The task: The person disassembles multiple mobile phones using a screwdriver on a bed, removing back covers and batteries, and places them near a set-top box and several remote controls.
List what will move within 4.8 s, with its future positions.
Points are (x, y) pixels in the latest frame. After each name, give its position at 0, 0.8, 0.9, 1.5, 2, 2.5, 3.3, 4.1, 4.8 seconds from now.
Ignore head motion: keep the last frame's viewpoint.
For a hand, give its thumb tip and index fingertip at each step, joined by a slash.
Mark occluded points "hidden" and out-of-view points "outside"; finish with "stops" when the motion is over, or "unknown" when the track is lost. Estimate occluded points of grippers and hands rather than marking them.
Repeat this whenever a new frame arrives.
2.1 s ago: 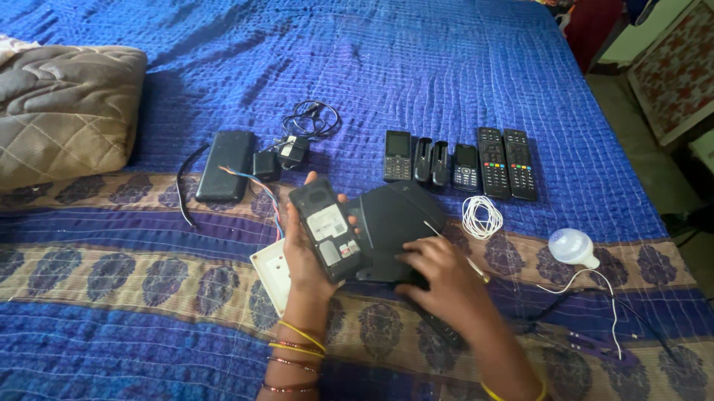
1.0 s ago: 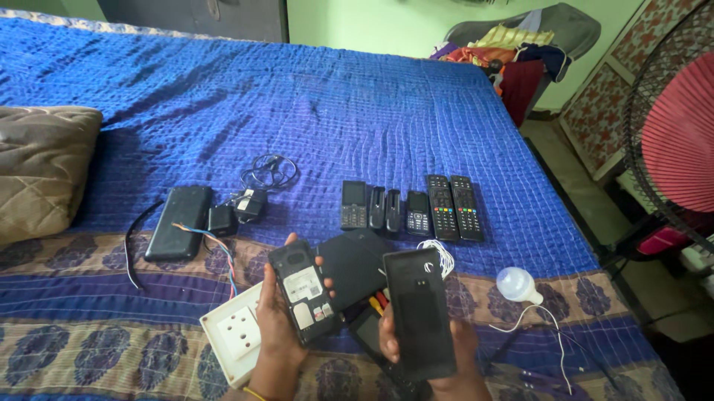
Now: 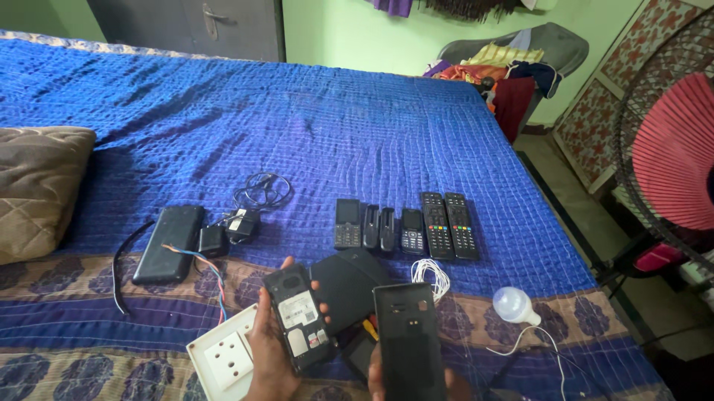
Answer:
black keypad phone: (298, 317) (318, 308) (318, 309) (326, 311) (298, 302) (294, 298) (297, 311) (301, 312) (275, 309)
black phone back cover: (409, 340) (336, 312) (334, 312) (332, 318) (320, 317) (333, 326) outside stops
left hand: (259, 289)/(286, 260) (304, 296)/(308, 265) (306, 298)/(310, 265) (313, 302)/(318, 268) (267, 291)/(282, 261) (269, 290)/(280, 259) (254, 291)/(277, 260) (263, 289)/(284, 260) (235, 289)/(258, 257)
right hand: (452, 374)/(377, 351) (339, 343)/(351, 314) (337, 345)/(348, 314) (336, 346)/(344, 315) (362, 324)/(362, 302) (364, 323)/(360, 306) (335, 356)/(309, 324) (325, 360)/(315, 337) (328, 357)/(335, 323)

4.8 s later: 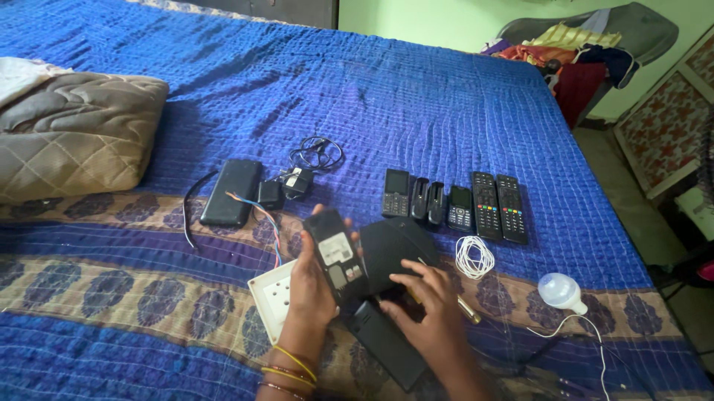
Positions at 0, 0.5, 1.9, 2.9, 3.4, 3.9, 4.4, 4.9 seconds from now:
black keypad phone: (337, 256) (357, 262) (357, 264) (386, 270) (399, 270) (392, 273) (374, 263) (381, 266)
black phone back cover: (387, 343) (387, 343) (400, 266) (399, 267) (408, 267) (400, 270) (379, 260) (385, 264)
left hand: (305, 232)/(325, 207) (331, 238)/(349, 216) (326, 237)/(343, 215) (374, 253)/(380, 225) (392, 264)/(393, 233) (389, 265)/(385, 232) (354, 249)/(346, 231) (358, 251)/(352, 239)
right hand: (383, 306)/(393, 277) (397, 309)/(369, 285) (422, 300)/(427, 274) (395, 297)/(404, 272) (402, 291)/(410, 268) (390, 298)/(400, 264) (399, 287)/(401, 266) (406, 287)/(406, 264)

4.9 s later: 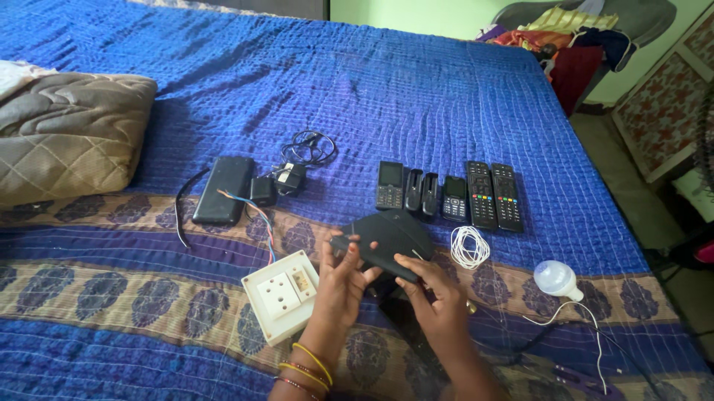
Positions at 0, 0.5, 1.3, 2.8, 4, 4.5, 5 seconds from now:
black keypad phone: (376, 260) (399, 268) (382, 257) (365, 254) (310, 170) stops
black phone back cover: (378, 257) (401, 266) (383, 257) hidden hidden hidden hidden
left hand: (352, 245)/(346, 234) (367, 254)/(371, 248) (354, 248)/(350, 217) (363, 249)/(383, 241) (236, 233)/(240, 224) (235, 233)/(239, 224) (252, 220)/(254, 211)
right hand: (400, 280)/(400, 257) (405, 281)/(410, 263) (410, 270)/(408, 249) (384, 289)/(389, 266) (366, 190)/(381, 174) (367, 188)/(376, 179) (393, 174)/(384, 159)

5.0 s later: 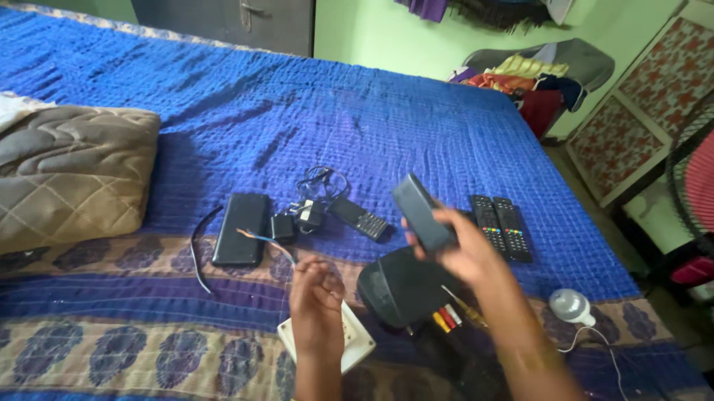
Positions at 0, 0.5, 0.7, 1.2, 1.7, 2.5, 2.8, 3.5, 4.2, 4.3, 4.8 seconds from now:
black keypad phone: (423, 214) (350, 296) (321, 300) (361, 300) (358, 297) (360, 301) (368, 292) (365, 285) (383, 290) (385, 290) (389, 291)
yellow-handled screwdriver: (466, 309) (466, 309) (466, 309) (444, 301) (434, 343) (428, 351) (437, 334) (422, 305) (428, 321) stops
left hand: (306, 269)/(306, 259) (331, 269)/(350, 251) (283, 279)/(325, 249) (342, 281)/(342, 266) (364, 285)/(335, 271) (379, 295)/(344, 274) (416, 301)/(372, 272) (405, 293)/(362, 263) (432, 309)/(393, 263) (437, 310)/(398, 264) (438, 313)/(402, 268)
right hand: (437, 217)/(421, 201) (466, 290)/(457, 283) (486, 297)/(480, 287) (472, 315)/(466, 296) (456, 350)/(458, 330) (451, 358)/(448, 335) (454, 336)/(455, 324) (451, 316)/(439, 305) (466, 332)/(459, 311) stops

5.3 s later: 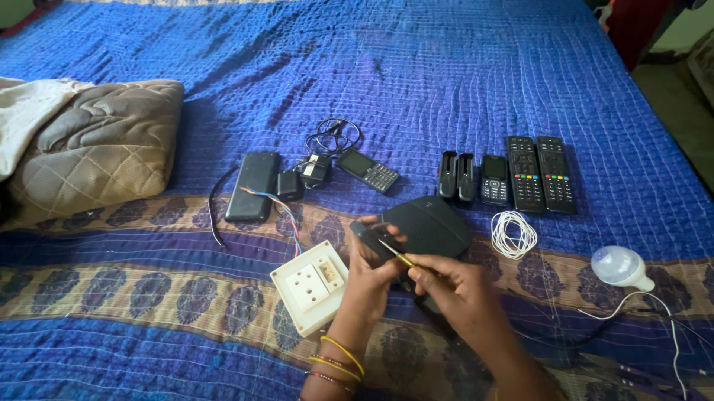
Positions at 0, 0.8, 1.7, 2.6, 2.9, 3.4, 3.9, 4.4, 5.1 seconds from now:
black keypad phone: (376, 242) (375, 242) (388, 247) (390, 253) (382, 267) (376, 269) stops
yellow-handled screwdriver: (411, 264) (406, 266) (420, 268) (472, 219) (483, 226) (451, 269) (456, 270) (458, 253) (486, 227)
left hand: (404, 263)/(374, 219) (401, 262)/(376, 222) (415, 270)/(394, 227) (408, 267)/(397, 225) (356, 227)/(385, 215) (334, 225)/(392, 220) (328, 226)/(385, 218) stops
right hand: (415, 275)/(407, 258) (407, 280)/(404, 257) (420, 286)/(416, 263) (471, 234)/(472, 216) (480, 234)/(478, 214) (434, 295)/(434, 277) (457, 296)/(471, 283) (466, 273)/(466, 257) (485, 247)/(493, 227)

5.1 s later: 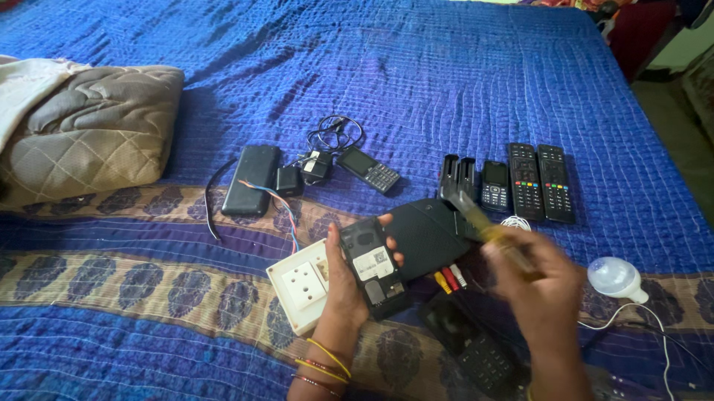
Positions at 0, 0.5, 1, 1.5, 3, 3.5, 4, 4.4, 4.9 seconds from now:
black keypad phone: (374, 267) (374, 268) (363, 262) (354, 261) (356, 265) (354, 262) (341, 257) (332, 252) (337, 251)
yellow-handled screwdriver: (491, 232) (459, 265) (426, 299) (424, 299) (419, 299) (409, 294) (384, 295) (372, 296) (372, 296)
left hand: (328, 224)/(388, 218) (329, 222)/(387, 219) (317, 222)/(374, 214) (305, 223)/(363, 210) (307, 223)/(367, 212) (301, 227)/(358, 204) (283, 231)/(334, 200) (271, 233)/(320, 197) (288, 218)/(341, 199)
right hand: (489, 251)/(497, 232) (691, 293)/(687, 294) (434, 315)/(429, 298) (431, 313)/(425, 295) (431, 317)/(430, 302) (417, 309)/(418, 297) (397, 314)/(397, 302) (378, 311)/(381, 300) (374, 305)/(383, 300)

